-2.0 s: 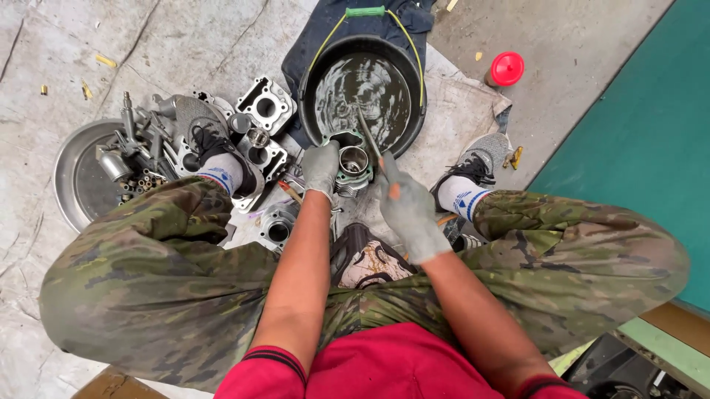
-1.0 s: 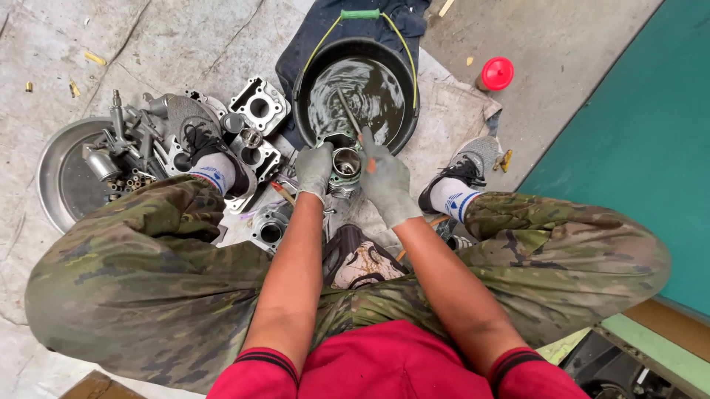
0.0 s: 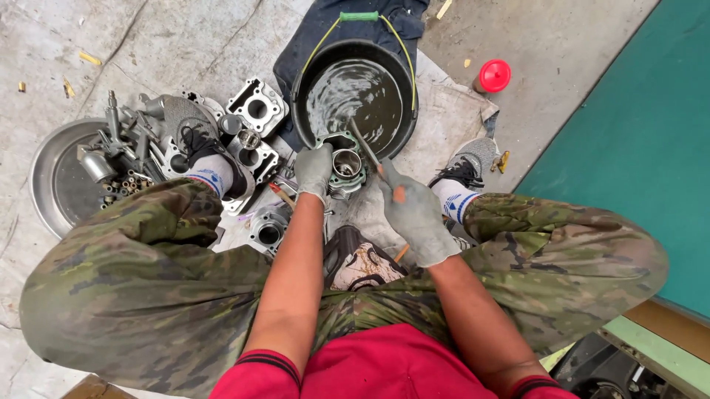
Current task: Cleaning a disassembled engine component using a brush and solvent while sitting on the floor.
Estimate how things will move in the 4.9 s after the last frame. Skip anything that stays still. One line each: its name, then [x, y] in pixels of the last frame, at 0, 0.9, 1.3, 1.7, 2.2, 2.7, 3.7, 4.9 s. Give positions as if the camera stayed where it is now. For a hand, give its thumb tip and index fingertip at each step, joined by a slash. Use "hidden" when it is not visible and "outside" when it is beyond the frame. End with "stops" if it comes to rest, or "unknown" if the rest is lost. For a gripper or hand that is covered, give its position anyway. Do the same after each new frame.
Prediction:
wire brush with orange handle: [373, 157] [367, 150] [364, 148] [360, 136] [359, 142] [365, 152] [387, 124] [362, 128]
left hand: [330, 149]/[319, 153] [330, 150]/[319, 153] [331, 148]/[319, 153] [331, 152]/[319, 150] [332, 152]/[318, 154] [332, 150]/[317, 153] [327, 154]/[310, 151] [357, 164]/[309, 184]
right hand: [382, 187]/[383, 161] [375, 179]/[376, 158] [372, 176]/[371, 150] [371, 161]/[368, 135] [366, 170]/[365, 144] [371, 185]/[373, 156] [390, 148]/[397, 130] [351, 149]/[370, 134]

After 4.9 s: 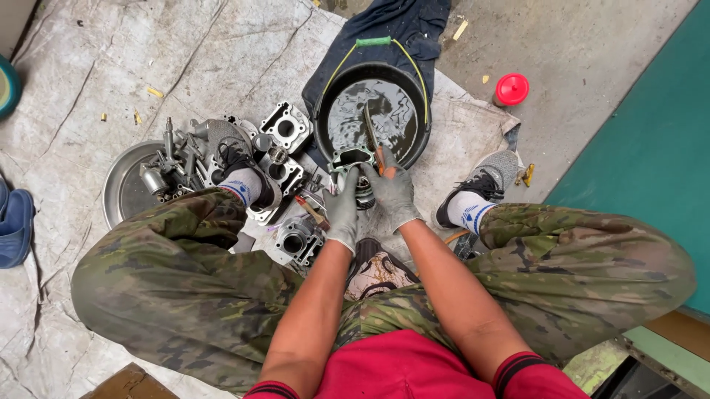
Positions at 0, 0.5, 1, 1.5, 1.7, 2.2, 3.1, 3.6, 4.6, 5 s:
wire brush with orange handle: [375, 139] [382, 143] [380, 150] [395, 148] [399, 139] [358, 153] [377, 143] [376, 144] [351, 144] [372, 148]
left hand: [363, 167]/[325, 190] [355, 177]/[333, 178] [353, 173]/[315, 180] [332, 171]/[326, 166] [330, 163]/[326, 165] [328, 160]/[330, 153] [334, 159]/[336, 151] stops
right hand: [363, 157]/[384, 144] [371, 164]/[393, 149] [364, 171]/[388, 156] [398, 164]/[403, 153] [402, 160]/[408, 147] [365, 183]/[366, 159] [387, 169]/[390, 149] [384, 170]/[388, 148] [364, 169]/[358, 146] [384, 172]/[384, 150]

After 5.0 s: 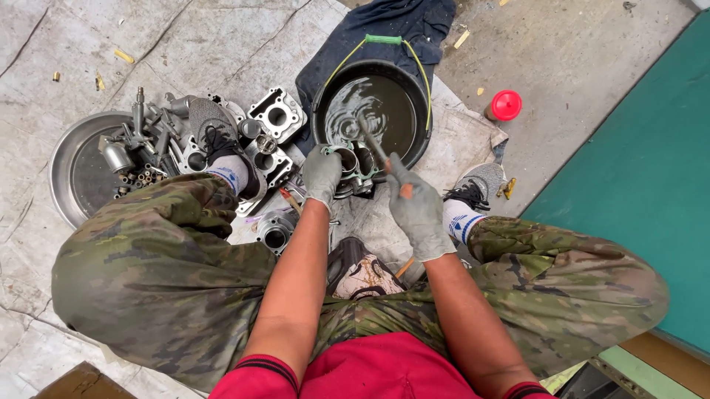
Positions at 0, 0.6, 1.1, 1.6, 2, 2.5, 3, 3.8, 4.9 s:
wire brush with orange handle: [379, 153] [370, 162] [366, 153] [363, 154] [376, 151] [370, 163] [365, 159] [400, 146] [376, 161]
right hand: [390, 180]/[391, 157] [377, 189]/[376, 166] [372, 179]/[370, 156] [372, 181]/[370, 157] [384, 179]/[383, 156] [379, 192]/[381, 168] [373, 186]/[374, 162] [405, 167]/[407, 151] [377, 191]/[380, 165]

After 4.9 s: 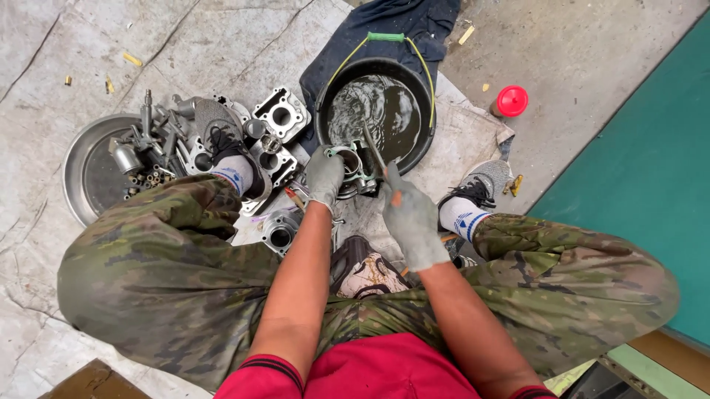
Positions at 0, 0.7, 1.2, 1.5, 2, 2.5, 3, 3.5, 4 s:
wire brush with orange handle: [379, 160] [397, 150] [379, 147] [381, 146] [402, 149] [374, 143] [373, 154] [365, 149] [377, 155]
right hand: [381, 190]/[384, 164] [402, 169]/[405, 154] [380, 177]/[384, 152] [382, 175]/[389, 151] [407, 170]/[412, 156] [376, 177]/[381, 152] [379, 179]/[379, 155] [376, 174]/[373, 152] [385, 175]/[384, 155]

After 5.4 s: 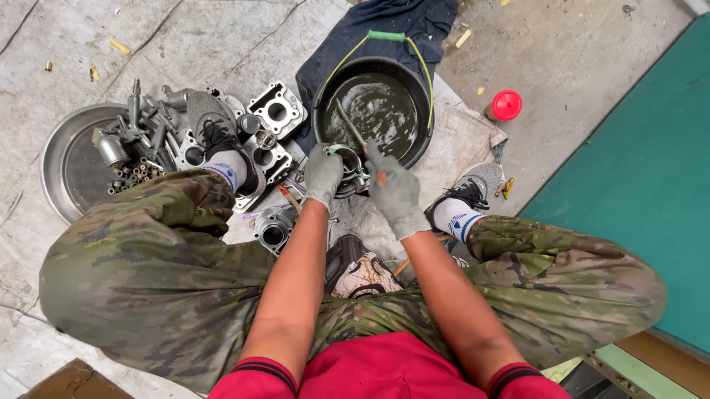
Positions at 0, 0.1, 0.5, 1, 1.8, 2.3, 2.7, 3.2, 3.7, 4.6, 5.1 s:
wire brush with orange handle: [358, 139] [364, 150] [368, 157] [367, 147] [366, 137] [385, 133] [395, 149] [374, 144] [377, 144] [364, 154] [392, 166]
right hand: [367, 166]/[364, 145] [373, 176]/[369, 154] [377, 179]/[375, 156] [378, 171]/[378, 149] [376, 166]/[374, 144] [385, 156]/[386, 135] [400, 167]/[403, 151] [378, 173]/[376, 150] [381, 174]/[381, 151] [371, 185]/[367, 159] [398, 189]/[401, 169]

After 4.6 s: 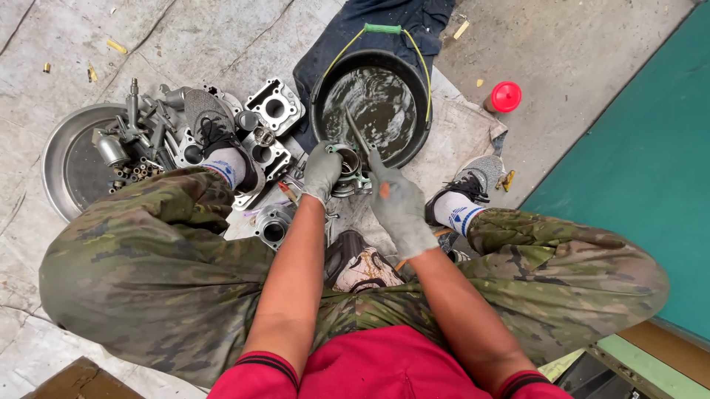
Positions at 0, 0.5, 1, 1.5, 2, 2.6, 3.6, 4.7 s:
wire brush with orange handle: [364, 147] [392, 159] [382, 141] [382, 145] [379, 142] [364, 155] [375, 141] [388, 155]
right hand: [371, 179]/[367, 153] [399, 182]/[401, 162] [386, 168]/[387, 144] [387, 172]/[387, 148] [385, 170]/[384, 146] [374, 188]/[369, 162] [381, 170]/[385, 145] [391, 177]/[394, 155]

